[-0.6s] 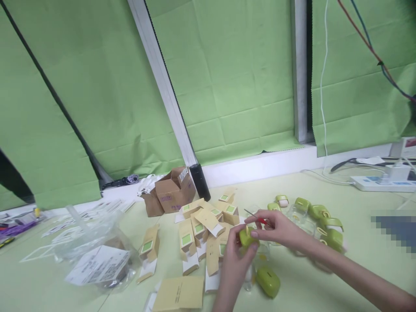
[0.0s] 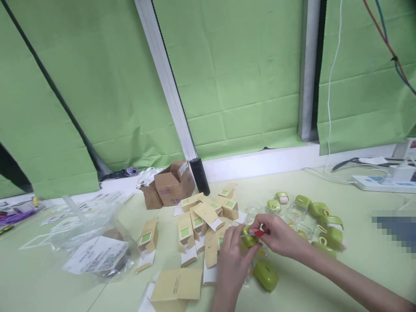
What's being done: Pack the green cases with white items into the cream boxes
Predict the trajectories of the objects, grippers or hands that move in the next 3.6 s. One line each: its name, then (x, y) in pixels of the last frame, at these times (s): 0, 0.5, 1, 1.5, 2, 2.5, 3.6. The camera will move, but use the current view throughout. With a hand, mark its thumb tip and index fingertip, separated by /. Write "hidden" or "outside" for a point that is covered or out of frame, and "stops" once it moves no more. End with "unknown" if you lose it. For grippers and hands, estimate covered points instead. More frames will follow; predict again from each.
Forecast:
green case with ring: (248, 237) (235, 224) (230, 222) (229, 283) (237, 263) (230, 258) (230, 258)
small red-handled tool: (257, 233) (253, 228) (241, 227) (261, 217) (301, 236) hidden hidden
green case with white item: (301, 236) (301, 236) (301, 236) (298, 236) (295, 236) (264, 240) (270, 242)
left hand: (257, 244)/(247, 225) (230, 221)/(234, 221) (230, 222)/(238, 220) (232, 294)/(233, 273) (247, 252)/(242, 241) (250, 225)/(257, 232) unknown
right hand: (256, 232)/(254, 237) (246, 228)/(240, 220) (238, 229)/(234, 229) (255, 225)/(256, 224) (296, 244)/(291, 234) (292, 235)/(288, 245) (293, 268)/(272, 256)

